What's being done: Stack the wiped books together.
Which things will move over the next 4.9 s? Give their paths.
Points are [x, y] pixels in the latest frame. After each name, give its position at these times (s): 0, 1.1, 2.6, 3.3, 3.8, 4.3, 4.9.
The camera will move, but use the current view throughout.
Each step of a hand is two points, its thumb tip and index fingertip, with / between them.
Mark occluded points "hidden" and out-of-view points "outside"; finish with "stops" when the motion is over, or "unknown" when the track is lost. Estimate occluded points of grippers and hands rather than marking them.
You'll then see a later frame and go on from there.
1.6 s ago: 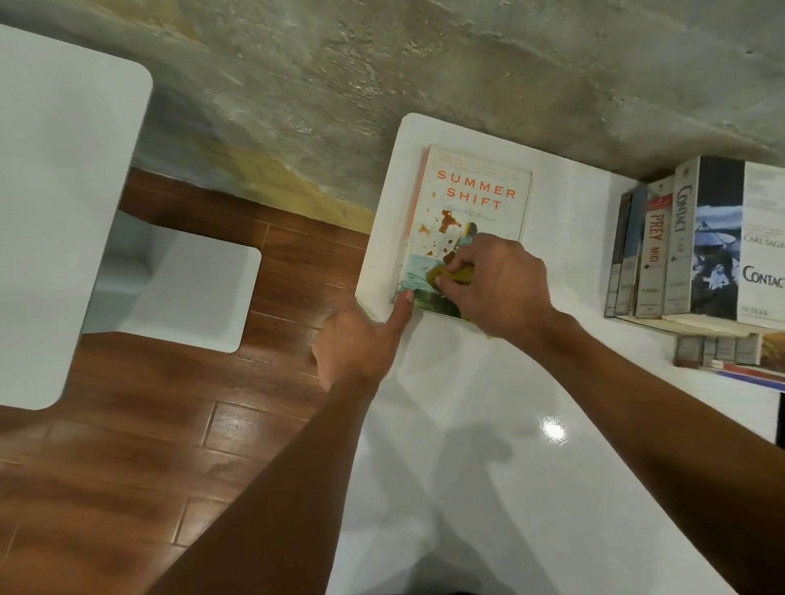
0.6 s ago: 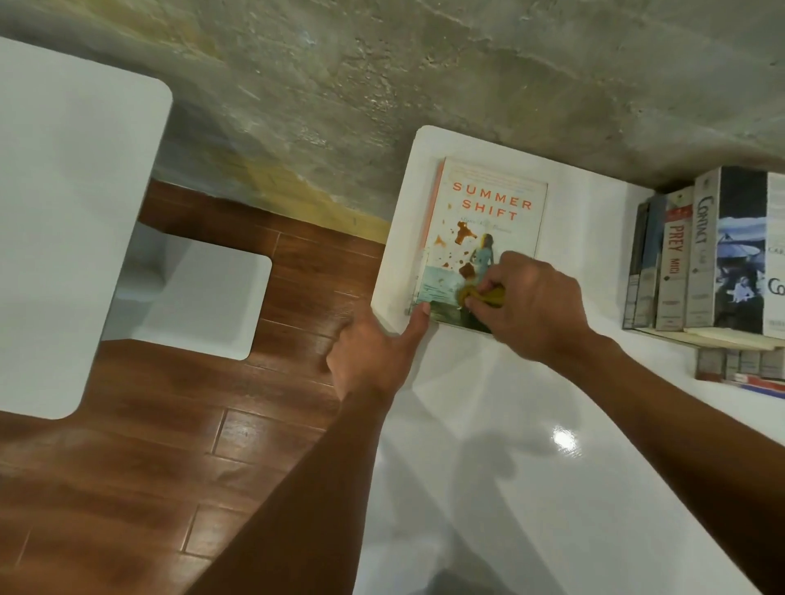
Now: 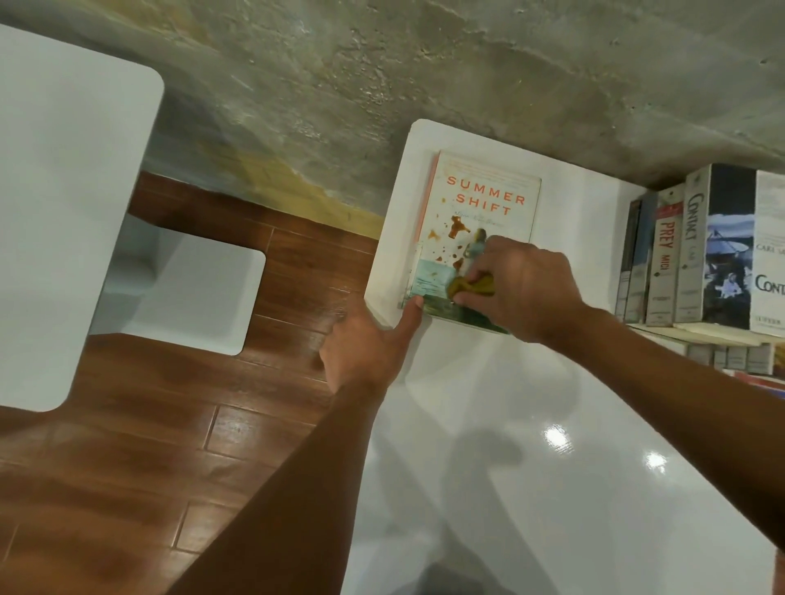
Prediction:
mustard yellow cloth: [472, 286] [453, 267] [493, 242] [484, 220] [494, 209] [492, 208] [469, 221]
right hand: [452, 294]/[468, 277] [429, 269]/[447, 259] [466, 248]/[489, 244] [467, 217]/[488, 216] [472, 207]/[493, 207] [469, 207]/[491, 203] [449, 220]/[465, 217]

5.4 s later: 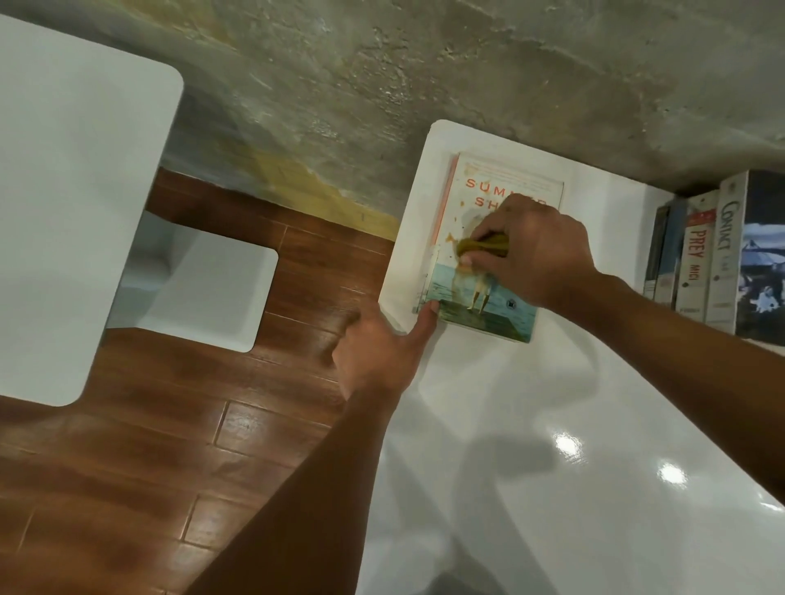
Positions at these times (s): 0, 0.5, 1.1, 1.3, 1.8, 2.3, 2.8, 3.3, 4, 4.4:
mustard yellow cloth: [483, 245] [495, 217] [476, 237] [483, 216] [513, 228] [502, 216] [515, 229] [501, 268] [496, 273] [486, 332]
right hand: [462, 257]/[474, 236] [472, 221]/[471, 211] [457, 233]/[454, 230] [464, 215]/[460, 211] [482, 180]/[478, 165] [472, 183]/[467, 164] [477, 195]/[475, 177] [458, 245]/[450, 230] [463, 240]/[454, 223] [446, 306]/[437, 283]

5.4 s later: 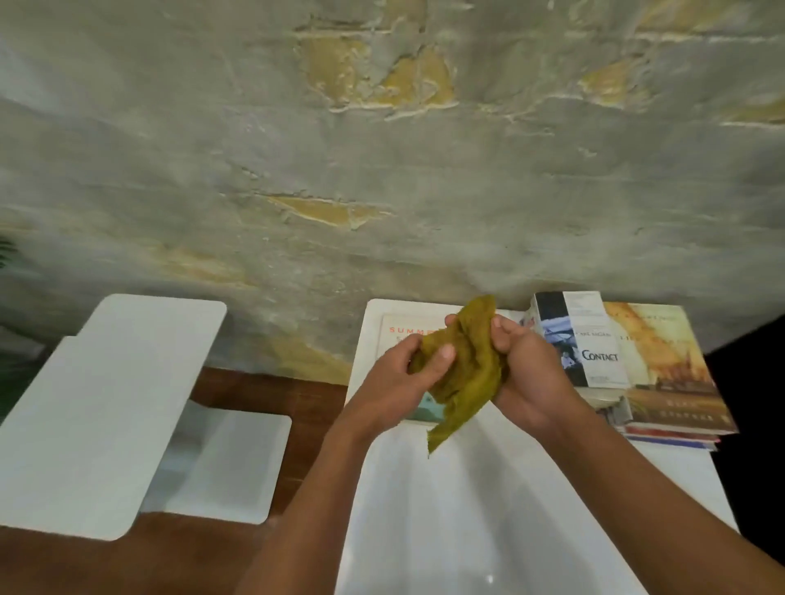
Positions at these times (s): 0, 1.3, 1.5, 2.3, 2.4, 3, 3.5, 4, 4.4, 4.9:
mustard yellow cloth: [464, 366] [587, 262] [606, 286] [520, 343] [515, 363] [503, 341] [431, 305] [394, 311] [381, 334] [377, 369]
left hand: [452, 340]/[449, 348] [585, 169]/[580, 206] [629, 192]/[568, 200] [495, 218]/[501, 249] [491, 253]/[496, 275] [382, 371]/[376, 361] [375, 371]/[378, 361] [373, 373]/[373, 363] [375, 399]/[369, 367] [386, 426]/[364, 376]
right hand: [486, 326]/[454, 322] [624, 213]/[598, 180] [620, 244]/[607, 154] [560, 304]/[501, 324] [544, 323]/[484, 340] [515, 323]/[518, 318] [432, 310]/[439, 297] [391, 310]/[398, 313] [377, 335]/[385, 338] [373, 375]/[377, 368]

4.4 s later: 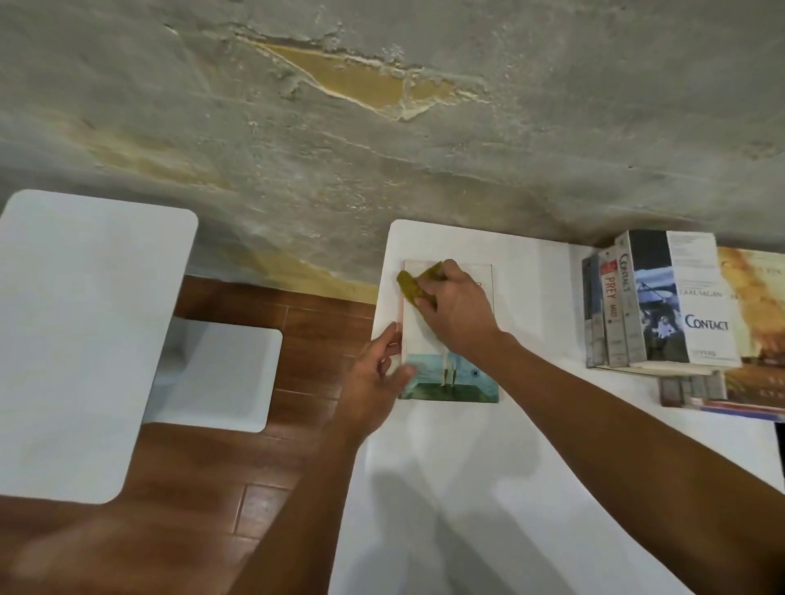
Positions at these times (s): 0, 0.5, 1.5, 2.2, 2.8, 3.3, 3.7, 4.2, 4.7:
Summer Shift paperback book: [449, 329] [450, 333] [450, 333] [450, 333] [450, 333] [458, 346] [459, 341] [455, 347] [465, 345]
mustard yellow cloth: [417, 285] [414, 330] [411, 436] [469, 269] [470, 381] [489, 334] [433, 385] [477, 406] [486, 403]
left hand: [412, 368]/[402, 326] [424, 398]/[397, 337] [413, 363]/[406, 329] [411, 364]/[399, 333] [409, 366]/[388, 338] [410, 362]/[394, 340] [408, 359]/[393, 339] [399, 350]/[394, 352] [428, 317]/[414, 366]
right hand: [414, 288]/[420, 288] [411, 340]/[413, 327] [425, 443]/[407, 430] [476, 282]/[464, 266] [472, 406]/[455, 380] [492, 332]/[491, 305] [436, 406]/[429, 381] [489, 391]/[477, 379] [504, 383]/[490, 373]

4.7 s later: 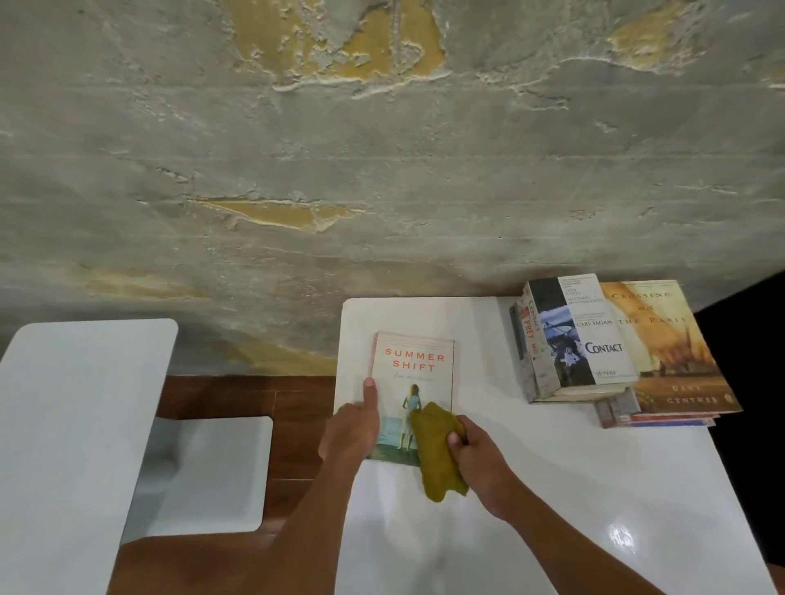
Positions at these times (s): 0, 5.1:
mustard yellow cloth: [438, 449] outside
right hand: [449, 426]/[439, 419] outside

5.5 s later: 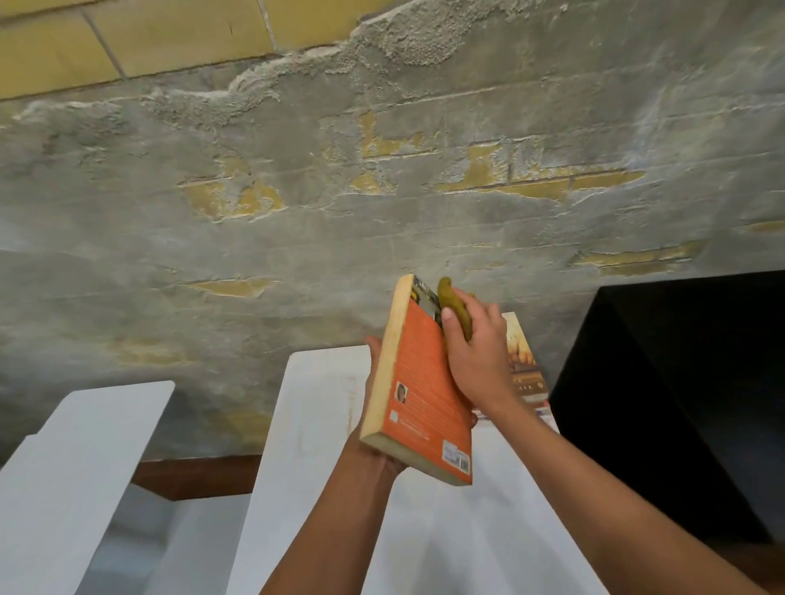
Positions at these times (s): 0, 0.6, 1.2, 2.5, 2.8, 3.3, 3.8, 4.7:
Summer Shift paperback book: hidden [374, 417] [315, 423] [525, 346] [511, 336] stops
mustard yellow cloth: [454, 307] [412, 451] [366, 439] [577, 361] [560, 348] [554, 344] [537, 336] [504, 367]
right hand: [446, 309]/[450, 288] [412, 418]/[399, 407] [372, 396]/[336, 409] [553, 347]/[554, 351] [541, 338]/[550, 341] [535, 339]/[547, 336] [525, 335]/[537, 322] [504, 357]/[503, 349]

